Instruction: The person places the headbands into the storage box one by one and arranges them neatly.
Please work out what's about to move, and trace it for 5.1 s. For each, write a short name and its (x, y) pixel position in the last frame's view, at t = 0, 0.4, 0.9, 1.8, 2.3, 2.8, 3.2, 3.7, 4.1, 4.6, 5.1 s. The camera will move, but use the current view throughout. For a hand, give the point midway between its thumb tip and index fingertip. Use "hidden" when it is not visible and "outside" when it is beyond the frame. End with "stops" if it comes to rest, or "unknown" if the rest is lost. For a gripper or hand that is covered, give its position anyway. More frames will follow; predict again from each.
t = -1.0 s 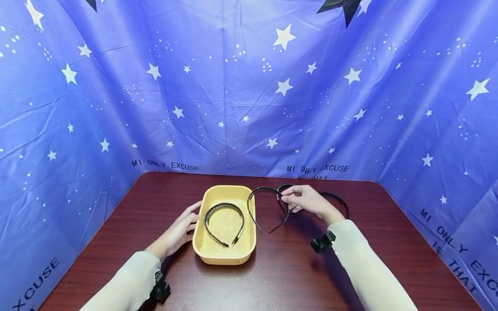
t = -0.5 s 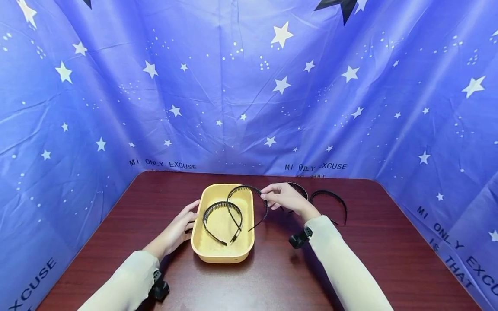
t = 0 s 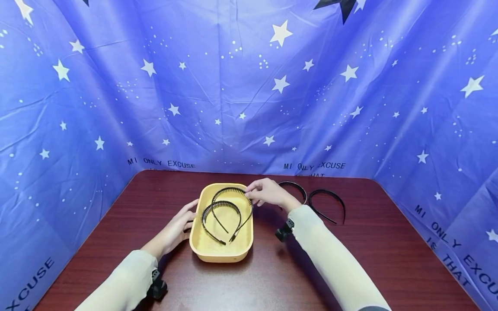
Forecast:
black toothed headband: (232, 208) (223, 211) (222, 215) (221, 219) stops
right hand: (248, 195) (239, 196) (236, 199) (234, 202) (235, 202) (235, 200) (235, 200) (237, 197) (246, 193) (261, 188) (286, 186)

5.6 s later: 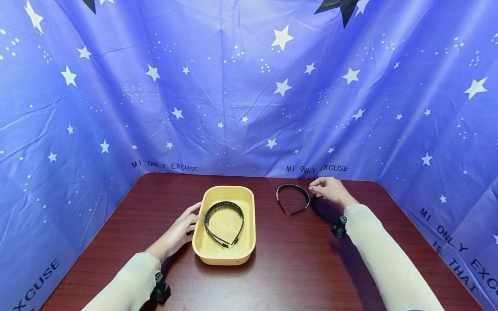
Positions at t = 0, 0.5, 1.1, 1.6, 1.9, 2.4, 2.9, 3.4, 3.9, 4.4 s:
right hand: (315, 189) (334, 190) (344, 196) (344, 199) (344, 202) (345, 202) (345, 201) (344, 202) (344, 201) (343, 197)

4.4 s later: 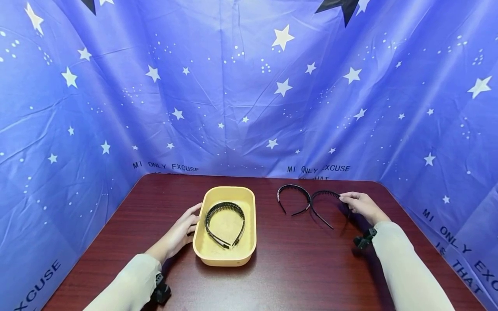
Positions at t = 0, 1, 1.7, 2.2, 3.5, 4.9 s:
plain black toothed headband: (329, 208) (300, 199) (273, 200) (256, 201) (229, 213) (224, 221)
right hand: (344, 197) (315, 188) (288, 185) (272, 188) (246, 199) (240, 205)

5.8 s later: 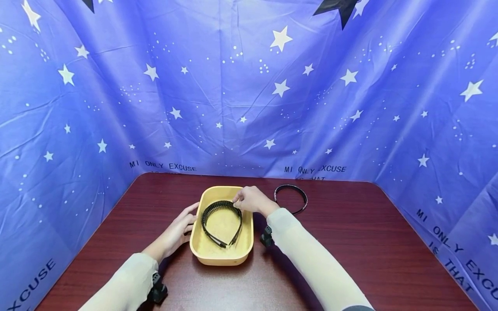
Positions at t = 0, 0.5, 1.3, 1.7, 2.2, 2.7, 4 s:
right hand: (236, 206) (237, 205) (237, 203) (237, 202) (239, 201) (244, 199) (302, 196)

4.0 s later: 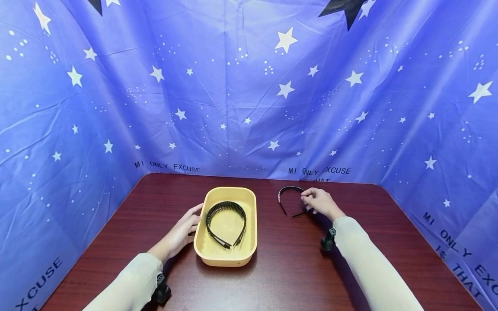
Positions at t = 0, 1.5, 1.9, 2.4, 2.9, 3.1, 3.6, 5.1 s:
black headband with silver decorations: (294, 201) (295, 201) (295, 203) (295, 203) (295, 205) (295, 205) (291, 201) (259, 199)
right hand: (306, 197) (314, 203) (315, 203) (315, 204) (316, 204) (315, 203) (312, 197) (277, 190)

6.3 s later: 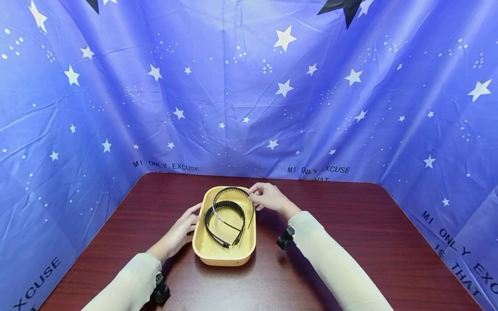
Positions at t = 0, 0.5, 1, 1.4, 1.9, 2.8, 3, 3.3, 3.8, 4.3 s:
black headband with silver decorations: (233, 208) (227, 213) (225, 216) (224, 218) stops
right hand: (251, 197) (246, 201) (244, 203) (243, 205) (244, 207) (243, 206) (243, 205) (243, 203) (251, 202) (270, 208)

